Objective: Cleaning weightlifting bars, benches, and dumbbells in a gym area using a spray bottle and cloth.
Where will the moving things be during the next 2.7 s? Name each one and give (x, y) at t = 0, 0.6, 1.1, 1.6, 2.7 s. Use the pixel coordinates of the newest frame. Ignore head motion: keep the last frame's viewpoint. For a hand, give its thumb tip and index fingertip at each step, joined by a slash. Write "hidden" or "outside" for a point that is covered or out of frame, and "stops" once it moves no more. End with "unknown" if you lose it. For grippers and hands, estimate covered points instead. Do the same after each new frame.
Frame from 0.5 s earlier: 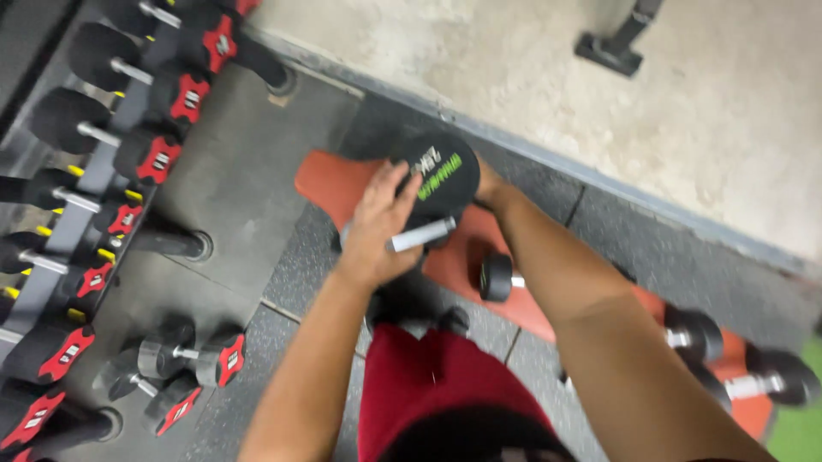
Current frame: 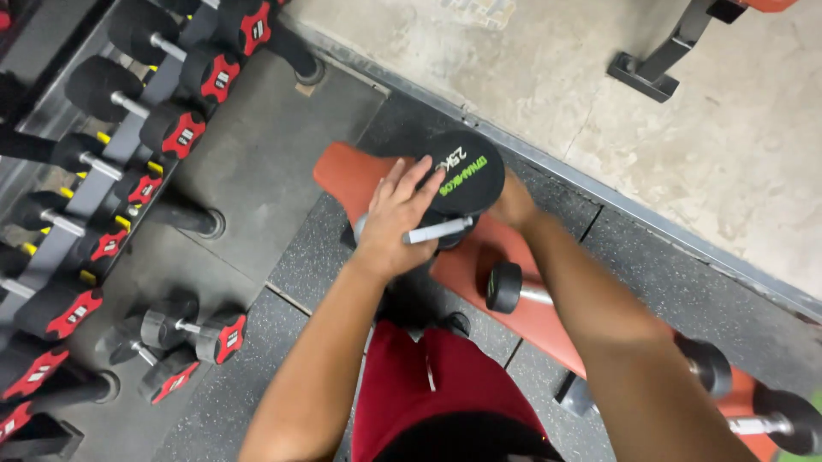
black 25 kg dumbbell: (459, 184) (453, 186) (445, 191) (427, 190) (451, 187)
grey spray bottle: (421, 236) (414, 228) (378, 241) (293, 228) (398, 225)
yellow-green cloth: hidden (444, 235) (422, 230) (405, 150) hidden
left hand: (427, 237)/(441, 174) (416, 237)/(436, 177) (397, 239)/(422, 192) (306, 235)/(341, 207) (402, 231)/(440, 192)
right hand: (466, 200)/(456, 184) (464, 216)/(470, 193) (461, 186)/(427, 178) (442, 153)/(416, 155) (438, 190)/(451, 169)

